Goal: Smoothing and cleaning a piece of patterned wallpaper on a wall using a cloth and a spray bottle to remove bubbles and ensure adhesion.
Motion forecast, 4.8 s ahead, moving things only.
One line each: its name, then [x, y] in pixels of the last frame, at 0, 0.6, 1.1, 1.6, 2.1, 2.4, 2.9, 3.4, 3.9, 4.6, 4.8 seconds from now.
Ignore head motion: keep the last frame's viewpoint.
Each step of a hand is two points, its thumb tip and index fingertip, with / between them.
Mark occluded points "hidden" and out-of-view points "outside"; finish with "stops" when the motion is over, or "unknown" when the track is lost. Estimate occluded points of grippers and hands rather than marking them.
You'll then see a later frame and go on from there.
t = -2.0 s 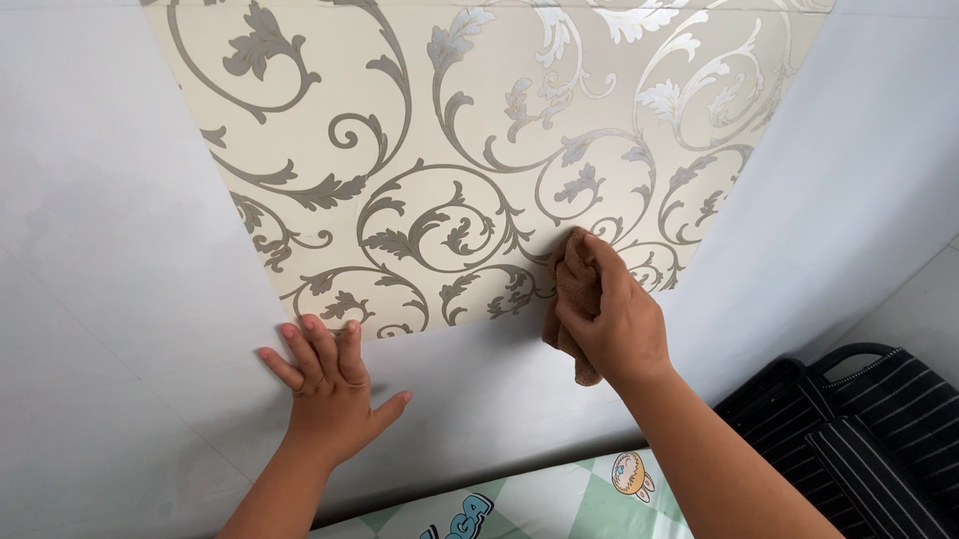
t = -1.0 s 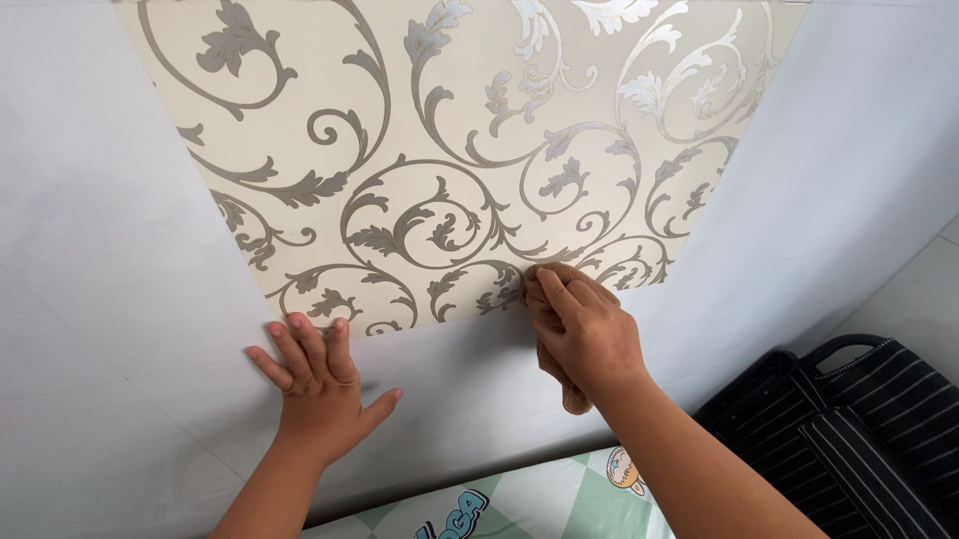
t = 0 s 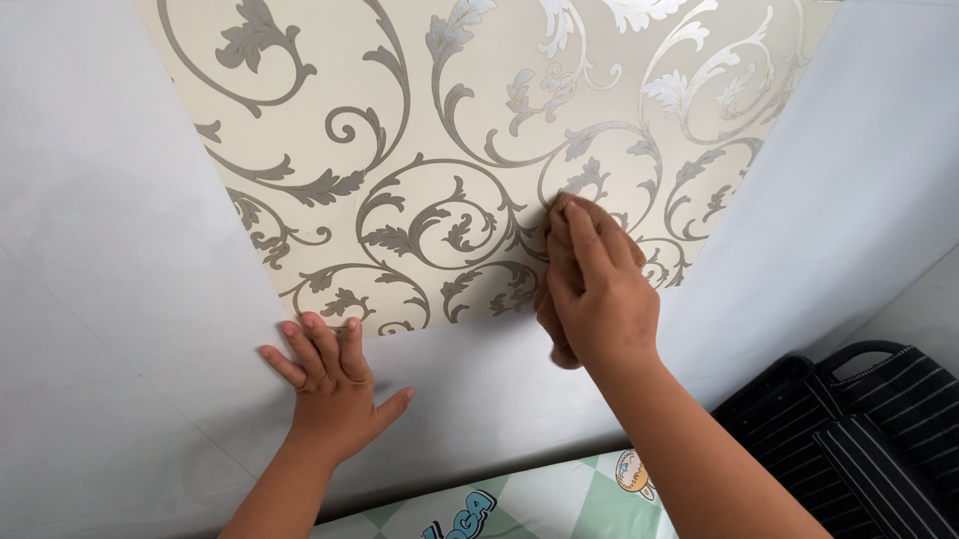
brown cloth: [577, 273] [572, 359] [568, 365] [520, 343] [515, 385] [514, 367] [510, 362] [521, 407] [598, 407] [472, 415] [443, 413]
left hand: [414, 389]/[345, 323] [415, 393]/[347, 323] [411, 402]/[352, 320] [412, 403]/[353, 321] [414, 402]/[354, 320] [415, 399]/[354, 321] [414, 398]/[354, 320] [413, 397]/[356, 319] [413, 398]/[356, 319] [411, 425]/[358, 319] [380, 453]/[345, 366]
right hand: [560, 271]/[568, 211] [554, 338]/[534, 297] [570, 359]/[540, 321] [496, 339]/[489, 307] [495, 353]/[492, 324] [487, 343]/[483, 324] [497, 345]/[501, 310] [500, 384]/[493, 360] [601, 378]/[607, 392] [497, 385]/[503, 352] [489, 385]/[490, 359]

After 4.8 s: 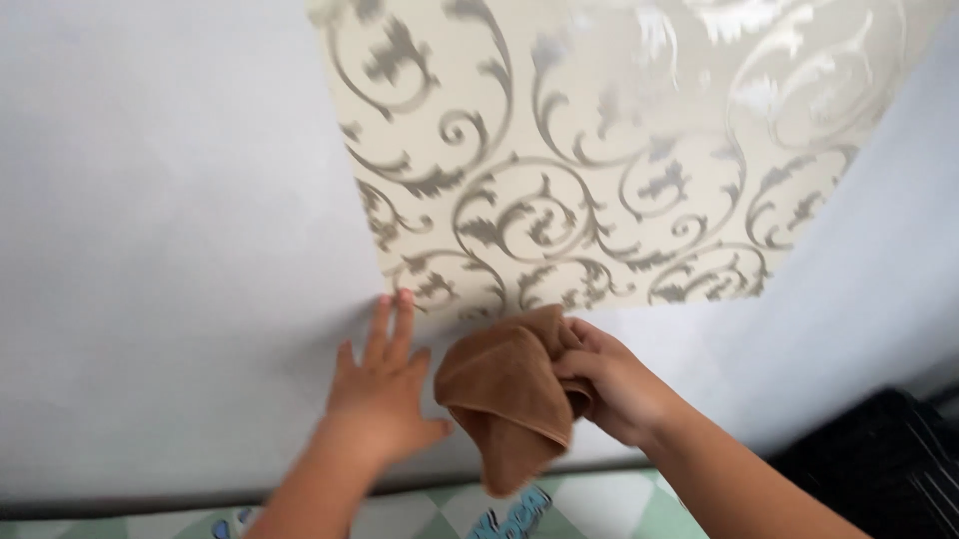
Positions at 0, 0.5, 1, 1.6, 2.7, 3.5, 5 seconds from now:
brown cloth: [509, 395] [519, 332] [476, 300] outside outside outside [386, 276]
right hand: [555, 374]/[557, 350] [567, 338]/[560, 298] [606, 305]/[632, 237] [587, 226]/[625, 135] outside outside [614, 326]/[643, 262]

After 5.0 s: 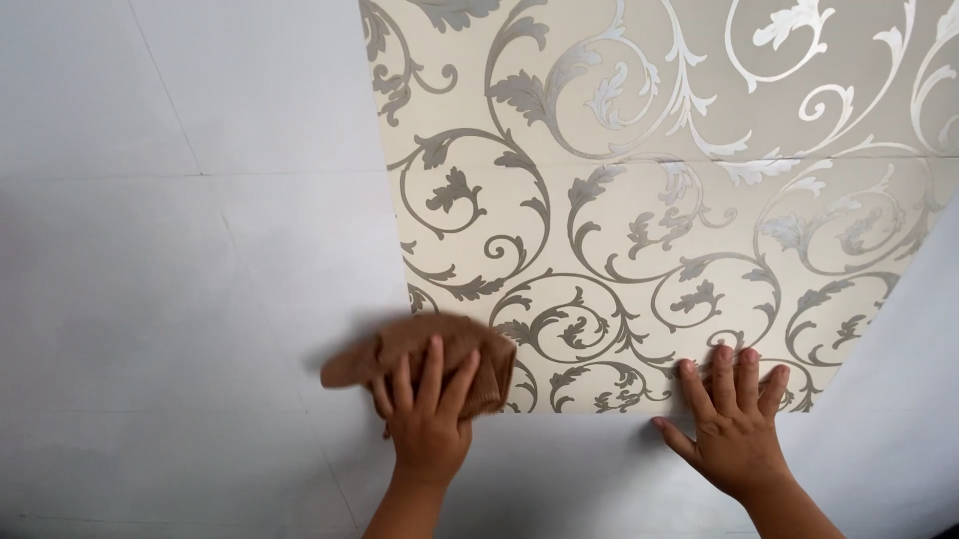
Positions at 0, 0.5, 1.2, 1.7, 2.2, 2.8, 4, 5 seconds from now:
brown cloth: [429, 364] [458, 332] [457, 349] [457, 336] [440, 361] [445, 362] [458, 345] [453, 386]
left hand: [455, 391]/[470, 349] [475, 363]/[494, 315] [450, 376]/[493, 322] [452, 354]/[492, 310] [436, 387]/[472, 340] [447, 376]/[483, 344] [466, 392]/[499, 334] [480, 407]/[505, 403]

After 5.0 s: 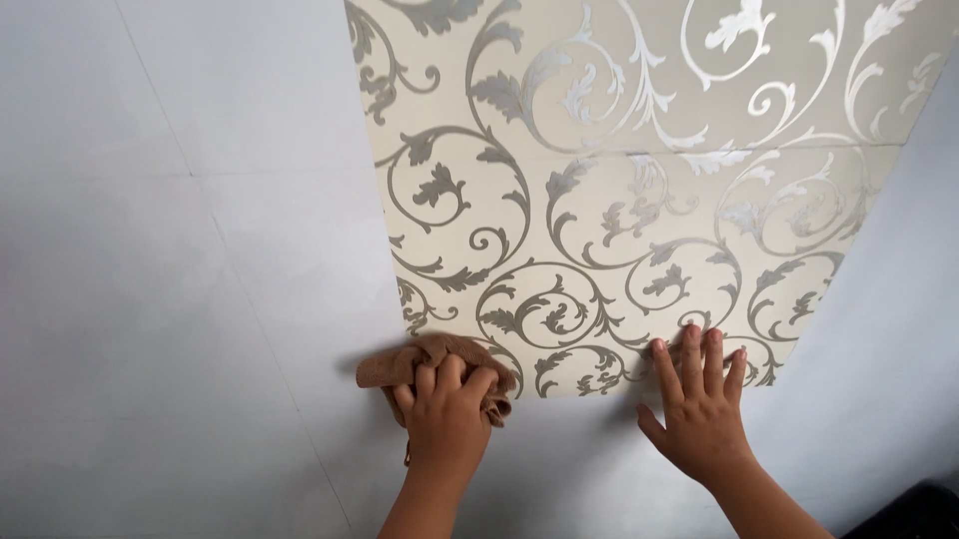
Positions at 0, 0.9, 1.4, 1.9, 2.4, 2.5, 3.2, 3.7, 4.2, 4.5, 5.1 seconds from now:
brown cloth: [441, 374] [545, 444] [790, 361] [714, 369] [768, 364] [779, 365] [781, 386] outside [831, 305] [855, 260] [813, 245]
left hand: [467, 393]/[491, 389] [535, 435]/[540, 415] [464, 404]/[429, 342] [466, 411]/[424, 351] [520, 375]/[493, 323] [547, 370]/[522, 314] [622, 368]/[563, 297] [647, 352]/[587, 296] [655, 291]/[611, 230] [650, 296]/[611, 237] [646, 295]/[604, 236]
right hand: [639, 408]/[658, 342] [569, 465]/[541, 447] [782, 370]/[827, 368] [658, 379]/[735, 349] [737, 382]/[763, 343] [752, 379]/[788, 344] [780, 396]/[792, 366] [958, 182]/outside [815, 320]/[829, 284] [838, 257]/[834, 255] [811, 250]/[813, 241]

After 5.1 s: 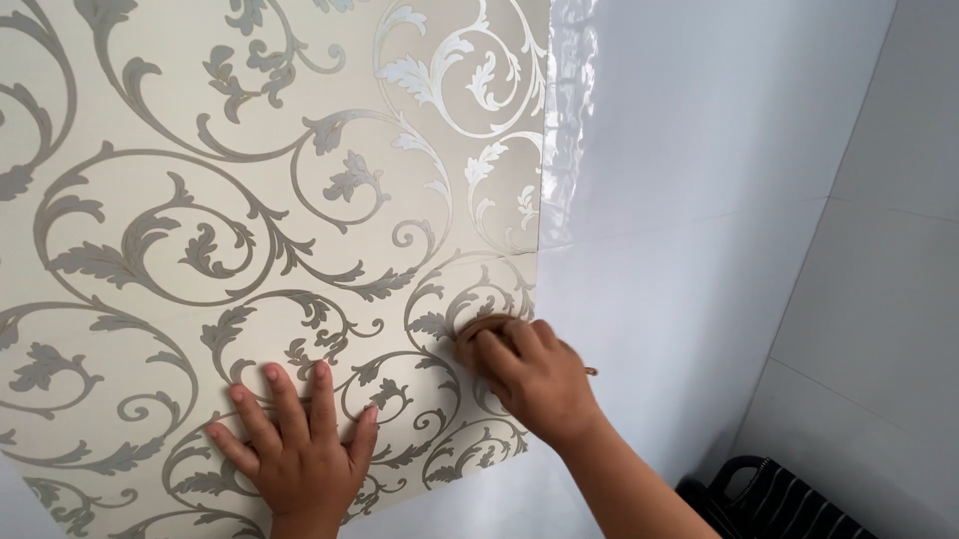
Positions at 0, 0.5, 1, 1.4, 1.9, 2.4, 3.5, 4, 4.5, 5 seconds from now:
brown cloth: [494, 344] [513, 310] [517, 306] [569, 278] [582, 291] [537, 430] [544, 457] [542, 409] [521, 423] [409, 506]
left hand: [376, 412]/[317, 362] [377, 412]/[319, 362] [379, 412]/[319, 363] [380, 411]/[322, 364] [379, 410]/[324, 363] [378, 423]/[326, 374] [376, 445]/[323, 402] [389, 471]/[341, 418] outside/[50, 528] outside
right hand: [496, 349]/[493, 342] [521, 320]/[520, 303] [516, 296]/[515, 292] [569, 254]/[577, 259] [596, 269]/[593, 255] [533, 411]/[523, 402] [544, 476]/[537, 440] [521, 435]/[540, 398] [504, 423]/[529, 412] [385, 522]/[410, 493]

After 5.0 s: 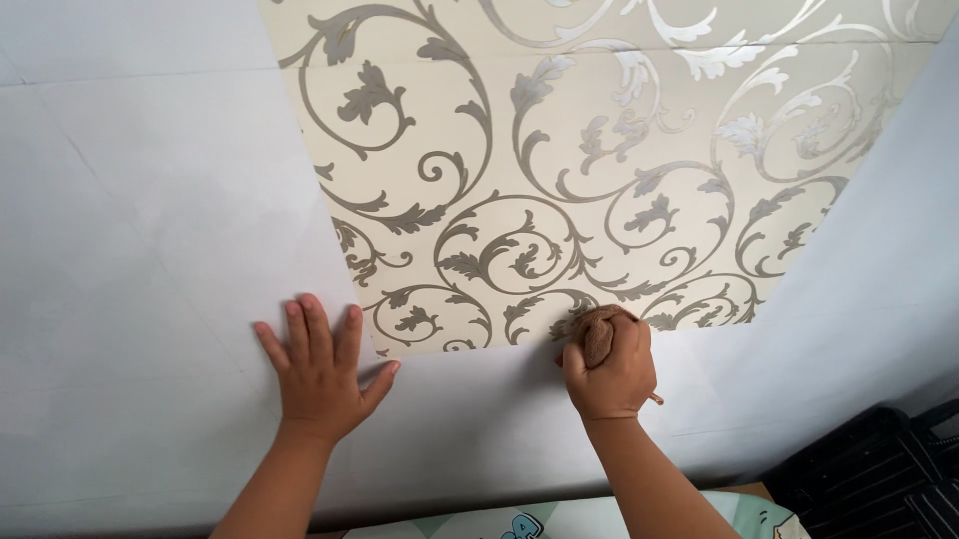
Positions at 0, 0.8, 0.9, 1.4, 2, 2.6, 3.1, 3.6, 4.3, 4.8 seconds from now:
brown cloth: [599, 340] [715, 256] [709, 251] [631, 312] [638, 303] [655, 286] [655, 293] [649, 317] [639, 270] [610, 314]
right hand: [574, 349]/[602, 329] [700, 254]/[719, 254] [682, 245]/[694, 269] [615, 305]/[624, 289] [635, 304]/[627, 286] [651, 301]/[644, 271] [644, 303]/[634, 292] [649, 314]/[640, 304] [623, 284]/[631, 260] [605, 304]/[605, 295]

